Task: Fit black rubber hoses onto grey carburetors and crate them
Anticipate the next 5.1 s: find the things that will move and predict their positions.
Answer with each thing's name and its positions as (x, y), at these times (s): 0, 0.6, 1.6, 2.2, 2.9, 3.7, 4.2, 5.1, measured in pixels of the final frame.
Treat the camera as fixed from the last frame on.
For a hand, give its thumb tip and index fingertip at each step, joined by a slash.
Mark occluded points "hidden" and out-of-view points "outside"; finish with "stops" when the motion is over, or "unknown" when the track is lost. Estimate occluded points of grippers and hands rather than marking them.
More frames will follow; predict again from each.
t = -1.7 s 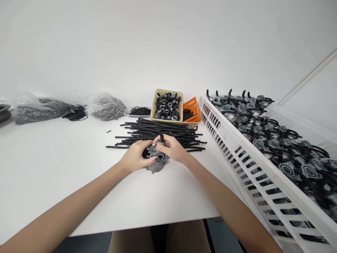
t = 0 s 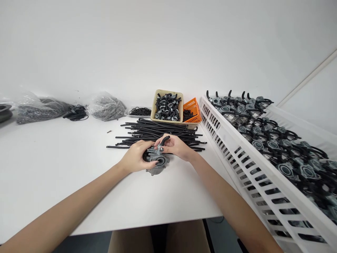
grey carburetor: (157, 160) (157, 160) (157, 160) (157, 160) (154, 158) (136, 134) (141, 138) (145, 142)
long black rubber hose: hidden hidden hidden hidden hidden (165, 153) (166, 151) (192, 145)
metal cap with curved black rubber sleeve: (163, 142) (162, 140) (162, 142) (161, 141) (161, 137) (129, 110) (137, 115) (146, 120)
left hand: (156, 159)/(157, 148) (156, 160)/(156, 150) (155, 159)/(156, 148) (155, 159)/(155, 149) (149, 150)/(161, 143) (127, 122)/(140, 123) (134, 127)/(144, 125) (142, 131)/(148, 130)
right hand: (161, 149)/(160, 146) (161, 149)/(158, 145) (160, 149)/(154, 148) (159, 148)/(154, 146) (159, 144)/(154, 141) (173, 154)/(174, 156) (178, 151)/(176, 155) (187, 142)/(186, 142)

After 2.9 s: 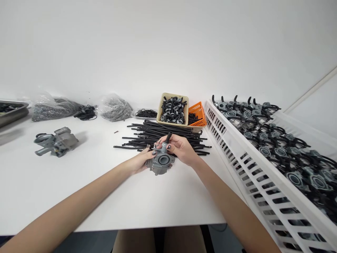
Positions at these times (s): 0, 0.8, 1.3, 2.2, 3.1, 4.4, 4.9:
grey carburetor: (161, 160) (143, 136) (147, 140) (151, 144) (144, 137) (146, 138) (141, 136)
long black rubber hose: hidden (170, 155) (171, 154) (198, 149) (197, 141) (184, 135) (189, 135)
metal cap with curved black rubber sleeve: (167, 140) (138, 112) (144, 117) (153, 122) (138, 113) (141, 115) (135, 113)
left hand: (156, 151)/(166, 145) (135, 124)/(147, 125) (142, 129)/(151, 128) (149, 133)/(155, 132) (136, 126)/(145, 125) (141, 130)/(145, 126) (138, 129)/(137, 124)
right hand: (166, 146)/(161, 143) (177, 157)/(178, 159) (182, 154)/(181, 158) (193, 146)/(191, 146) (196, 138)/(195, 139) (176, 137)/(175, 134) (174, 137)/(174, 139)

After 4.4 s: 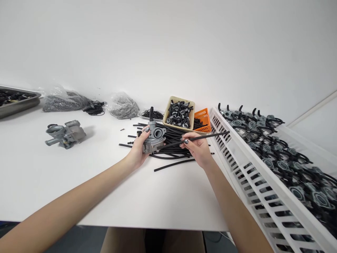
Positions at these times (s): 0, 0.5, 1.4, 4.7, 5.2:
grey carburetor: (154, 138) (151, 135) (152, 137) (273, 127) hidden
left hand: (151, 130)/(154, 126) (150, 129)/(147, 124) (149, 128)/(150, 127) (163, 158)/(165, 154) (164, 156)/(167, 156)
right hand: (185, 140)/(183, 137) (182, 140)/(182, 141) (173, 145)/(173, 153) (273, 135)/(281, 121) (253, 105)/(251, 95)

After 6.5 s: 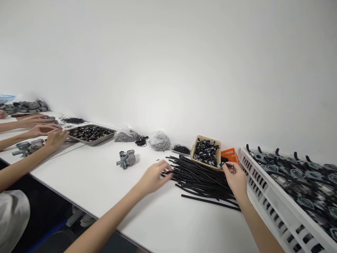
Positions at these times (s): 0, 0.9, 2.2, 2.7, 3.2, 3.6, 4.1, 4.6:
grey carburetor: (127, 160) (158, 194) (203, 203) stops
metal cap with curved black rubber sleeve: (225, 165) (213, 179) (212, 184) (209, 183) (209, 182) (209, 184) stops
left hand: (171, 173)/(171, 171) (161, 189)/(154, 195) (202, 209)/(204, 188) (201, 203)/(204, 178) stops
right hand: (224, 165)/(225, 165) (214, 178)/(213, 178) (211, 184)/(211, 184) (209, 189)/(201, 184) (208, 189)/(201, 185) (209, 191)/(205, 187) stops

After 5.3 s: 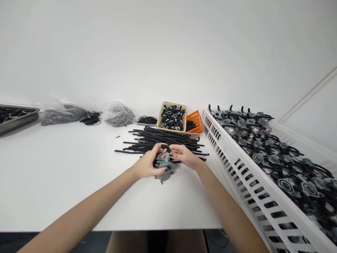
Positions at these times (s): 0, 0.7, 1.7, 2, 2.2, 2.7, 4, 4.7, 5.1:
right hand: (170, 155)/(163, 152) (166, 157)/(167, 152) (169, 151)/(165, 153) (170, 155)/(169, 151) (169, 156)/(166, 149) (171, 157)/(169, 151) (169, 156)/(171, 152) (168, 155)/(166, 153) (171, 157)/(170, 151)

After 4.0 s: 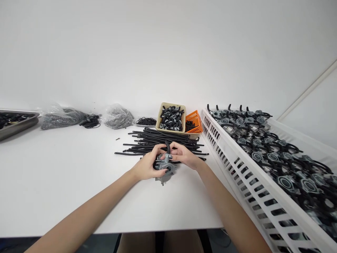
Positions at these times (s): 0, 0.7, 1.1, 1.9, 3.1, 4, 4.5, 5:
right hand: (169, 157)/(171, 153) (168, 156)/(166, 154) (170, 157)/(170, 152) (168, 159)/(164, 155) (164, 160)/(171, 153) (168, 154)/(163, 153) stops

